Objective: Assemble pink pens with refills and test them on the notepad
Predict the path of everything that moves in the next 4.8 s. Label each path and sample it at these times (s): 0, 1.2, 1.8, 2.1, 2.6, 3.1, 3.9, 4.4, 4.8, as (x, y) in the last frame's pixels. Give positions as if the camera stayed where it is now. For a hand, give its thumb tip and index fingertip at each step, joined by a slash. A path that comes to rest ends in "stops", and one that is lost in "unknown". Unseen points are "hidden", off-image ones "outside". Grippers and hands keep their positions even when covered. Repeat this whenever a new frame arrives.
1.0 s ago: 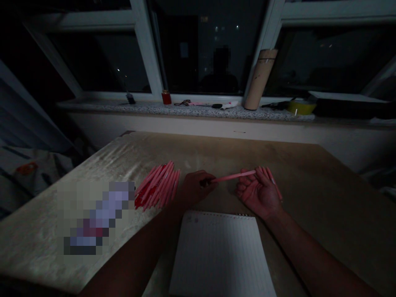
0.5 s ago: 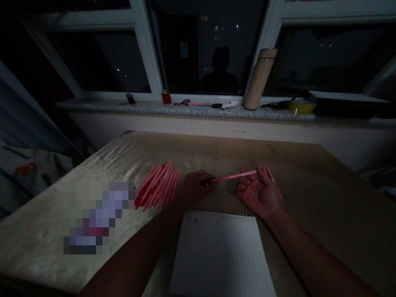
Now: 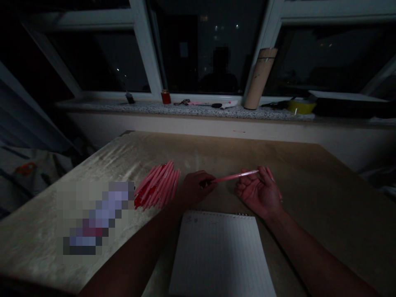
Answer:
pink pen: (235, 177) (234, 177) (233, 178) (235, 177) (235, 177) (231, 179) (224, 209) stops
left hand: (216, 185)/(216, 183) (216, 185)/(216, 183) (217, 185)/(216, 184) (217, 184)/(217, 184) (217, 185)/(216, 185) (217, 186)/(217, 186) (194, 214)/(196, 209) (198, 219)/(198, 212) (198, 218)/(198, 212)
right hand: (258, 169)/(246, 172) (257, 169)/(248, 172) (257, 168)/(251, 173) (260, 168)/(253, 173) (257, 168)/(254, 173) (252, 171)/(243, 174) (205, 212)/(215, 213) (207, 212)/(217, 216) (208, 214)/(217, 217)

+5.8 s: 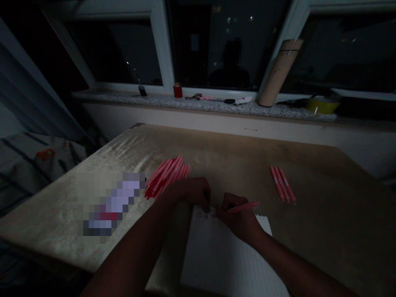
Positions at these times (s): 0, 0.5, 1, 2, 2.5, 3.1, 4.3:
pink pen: (236, 209) (236, 210) (237, 208) (236, 209) (235, 210) (237, 209) (245, 177)
left hand: (208, 214)/(208, 207) (208, 213)/(208, 207) (208, 213)/(207, 207) (208, 212)/(208, 207) (207, 211)/(208, 207) (208, 212)/(208, 207) (225, 179)/(220, 185)
right hand: (219, 209)/(229, 214) (216, 209)/(227, 215) (217, 208)/(227, 214) (216, 210)/(225, 214) (218, 210)/(226, 216) (217, 210)/(227, 215) (270, 167)/(250, 173)

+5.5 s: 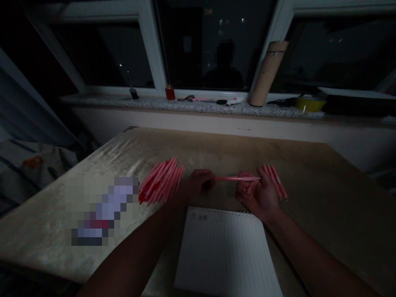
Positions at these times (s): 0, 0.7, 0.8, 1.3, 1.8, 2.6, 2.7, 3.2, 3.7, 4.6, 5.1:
pink pen: (236, 178) (229, 177) (226, 178) (229, 191) (259, 175) (260, 179) (260, 179) (262, 179) stops
left hand: (214, 175)/(212, 183) (210, 171)/(209, 181) (208, 168)/(207, 177) (211, 168)/(214, 176) (220, 176)/(222, 174) (221, 177)/(223, 175) (221, 177)/(223, 175) (221, 177)/(223, 176) (221, 178)/(223, 176) stops
right hand: (256, 169)/(243, 176) (247, 172)/(240, 175) (237, 179)/(232, 179) (229, 191)/(226, 192) (259, 175)/(260, 176) unknown

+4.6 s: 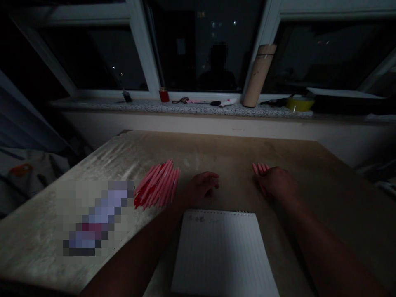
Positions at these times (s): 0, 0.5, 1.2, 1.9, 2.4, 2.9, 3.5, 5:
left hand: (216, 180)/(219, 179) (217, 181)/(219, 180) (217, 181)/(219, 180) (218, 182)/(219, 181) (218, 181)/(219, 182) (218, 182)/(219, 181) (215, 180)/(217, 179) (214, 191)/(215, 188)
right hand: (256, 174)/(264, 178) (255, 174)/(264, 176) (255, 170)/(263, 174) (256, 174)/(264, 177) (257, 168)/(265, 172) (258, 172)/(260, 166) (256, 168)/(260, 161) (227, 184)/(224, 179)

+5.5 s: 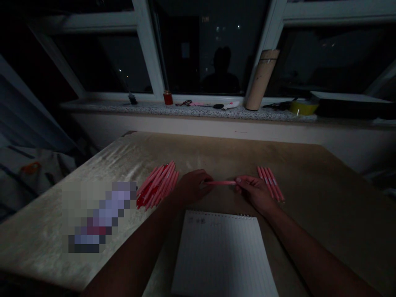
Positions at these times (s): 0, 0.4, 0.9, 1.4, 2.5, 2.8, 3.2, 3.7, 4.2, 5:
pink pen: (224, 182) (227, 180) (228, 179) stops
right hand: (237, 180)/(234, 183) (241, 176)/(238, 183) (246, 173)/(239, 177) (253, 170)/(233, 172) (249, 172)/(241, 175) stops

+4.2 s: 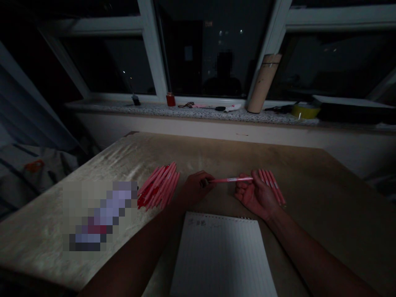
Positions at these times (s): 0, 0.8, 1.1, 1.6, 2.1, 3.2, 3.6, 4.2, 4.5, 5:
left hand: (215, 184)/(215, 182) (215, 184)/(215, 183) (216, 182)/(214, 183) (213, 179)/(209, 187) (211, 176)/(205, 191) (210, 176)/(207, 189) (209, 174)/(205, 191) (208, 173)/(205, 191) (211, 176)/(207, 189) (210, 175)/(209, 188)
right hand: (250, 173)/(243, 176) (251, 172)/(241, 176) (246, 174)/(242, 177) (242, 178)/(240, 180) (241, 180)/(239, 181) (242, 180)/(240, 181) (240, 182)/(239, 181) stops

